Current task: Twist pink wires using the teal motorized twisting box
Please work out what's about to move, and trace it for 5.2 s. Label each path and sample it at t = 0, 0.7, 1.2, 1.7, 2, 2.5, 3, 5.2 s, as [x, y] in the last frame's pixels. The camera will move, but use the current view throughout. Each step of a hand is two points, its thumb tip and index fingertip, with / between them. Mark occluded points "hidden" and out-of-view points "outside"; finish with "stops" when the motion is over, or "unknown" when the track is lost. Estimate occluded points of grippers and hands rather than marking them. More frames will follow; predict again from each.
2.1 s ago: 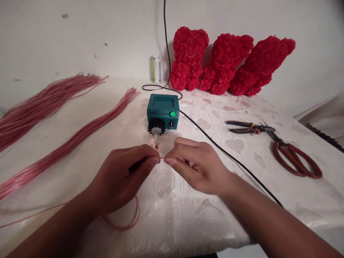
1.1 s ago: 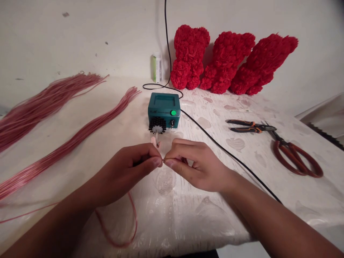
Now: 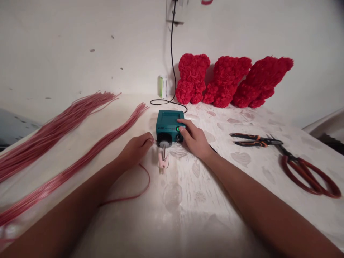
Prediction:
thin pink wire strand: [148, 183] [151, 184] [152, 183] [152, 182] [152, 183] [154, 181] [159, 176] hidden
left hand: [154, 140]/[151, 146] [155, 138]/[153, 144] [156, 137]/[153, 144] [156, 138]/[154, 144] [156, 139]/[153, 145] [156, 138]/[154, 145] [140, 126]/[151, 128] unknown

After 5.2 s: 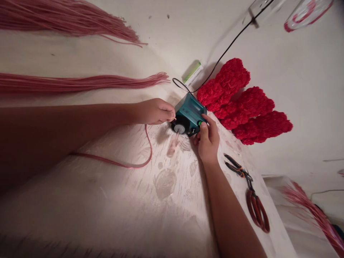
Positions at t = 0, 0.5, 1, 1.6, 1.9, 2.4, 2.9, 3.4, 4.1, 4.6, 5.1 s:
thin pink wire strand: hidden hidden [150, 158] [155, 158] [166, 171] [179, 175] [187, 178] [186, 178] [181, 182] [179, 181] [190, 195]
right hand: [203, 123]/[201, 117] [202, 123]/[200, 117] [203, 122]/[201, 116] [204, 122]/[201, 115] [212, 124]/[207, 120] [216, 146]/[212, 136] [215, 149]/[212, 142] [216, 148]/[212, 147] [215, 155]/[212, 156] [210, 153]/[209, 156] [216, 152]/[216, 147]

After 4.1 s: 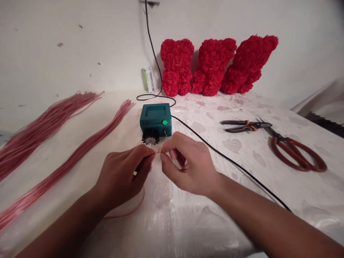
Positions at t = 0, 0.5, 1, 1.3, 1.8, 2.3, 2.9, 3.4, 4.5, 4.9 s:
thin pink wire strand: [143, 199] [141, 199] [144, 209] [144, 210] [144, 211] [142, 215] [141, 217] [142, 217] [144, 210] [146, 208]
left hand: [149, 156]/[150, 159] [148, 158]/[150, 164] [149, 150]/[151, 163] [151, 152]/[155, 162] [155, 156]/[158, 162] [155, 160]/[159, 167] [157, 159]/[158, 161] [154, 159]/[153, 166] [155, 160]/[161, 156] [158, 160]/[158, 162]
right hand: [164, 156]/[163, 158] [159, 157]/[161, 160] [160, 154]/[157, 150] [160, 152]/[158, 148] [164, 153]/[162, 150] [167, 152]/[171, 161] [163, 157]/[168, 166] [162, 159]/[166, 168] [165, 150]/[167, 156] [164, 150]/[163, 155]

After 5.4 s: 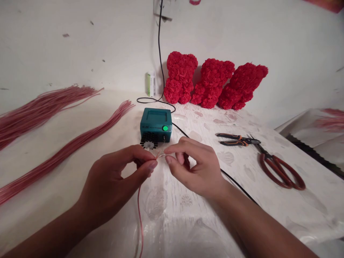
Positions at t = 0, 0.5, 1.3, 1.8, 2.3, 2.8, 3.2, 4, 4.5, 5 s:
thin pink wire strand: [140, 213] [140, 215] [139, 225] [140, 219] [139, 219] [139, 218] [138, 220] [138, 224] [138, 226] [139, 230]
left hand: [153, 161]/[152, 166] [153, 161]/[151, 167] [155, 167]/[157, 171] [153, 161]/[154, 168] [155, 163]/[155, 167] [156, 163]/[155, 168] [156, 164]/[155, 169] [158, 168]/[156, 175] [159, 168]/[156, 176] [160, 170]/[165, 163]
right hand: [168, 158]/[165, 159] [171, 158]/[169, 163] [173, 165]/[173, 173] [167, 161]/[163, 155] [170, 158]/[169, 163] [168, 161]/[167, 158] [168, 161]/[161, 159] [162, 169]/[156, 156] [163, 170]/[160, 167] [158, 170]/[167, 174]

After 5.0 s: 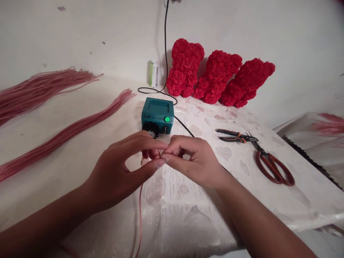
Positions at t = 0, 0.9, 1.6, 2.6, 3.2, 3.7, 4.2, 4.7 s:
thin pink wire strand: [140, 211] [148, 208] [139, 218] [133, 222] [131, 215] [130, 223] [139, 225] [137, 232]
left hand: [162, 158]/[167, 152] [153, 158]/[156, 163] [166, 180]/[158, 188] [161, 183]/[154, 206] [160, 169]/[151, 190] [161, 180]/[152, 197] [161, 180]/[156, 191] [162, 185]/[158, 202]
right hand: [160, 158]/[169, 162] [159, 163]/[167, 166] [158, 183]/[168, 184] [160, 160]/[166, 176] [159, 174]/[157, 171] [163, 183]/[168, 185] [163, 184]/[170, 184] [166, 180]/[172, 183]

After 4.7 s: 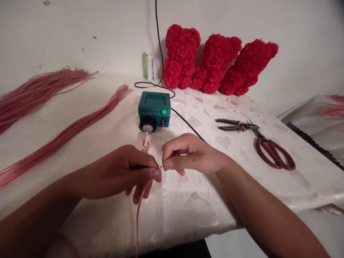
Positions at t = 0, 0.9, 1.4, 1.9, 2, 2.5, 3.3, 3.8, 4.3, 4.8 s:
thin pink wire strand: [138, 214] [139, 230] [138, 241] [149, 226] [150, 225] [153, 223] [153, 216] [154, 214] [154, 215] [153, 219]
left hand: [159, 174]/[157, 189] [135, 155]/[135, 168] [131, 164]/[135, 174] [144, 168]/[146, 182] [146, 166]/[146, 179] [145, 165]/[144, 179] [143, 162]/[146, 174] [145, 161]/[148, 172] stops
right hand: [162, 168]/[168, 171] [156, 145]/[145, 140] [152, 144]/[137, 136] [146, 142]/[140, 136] [146, 141]/[140, 136] [147, 141]/[141, 137] [147, 141]/[141, 136] [147, 142]/[138, 132] stops

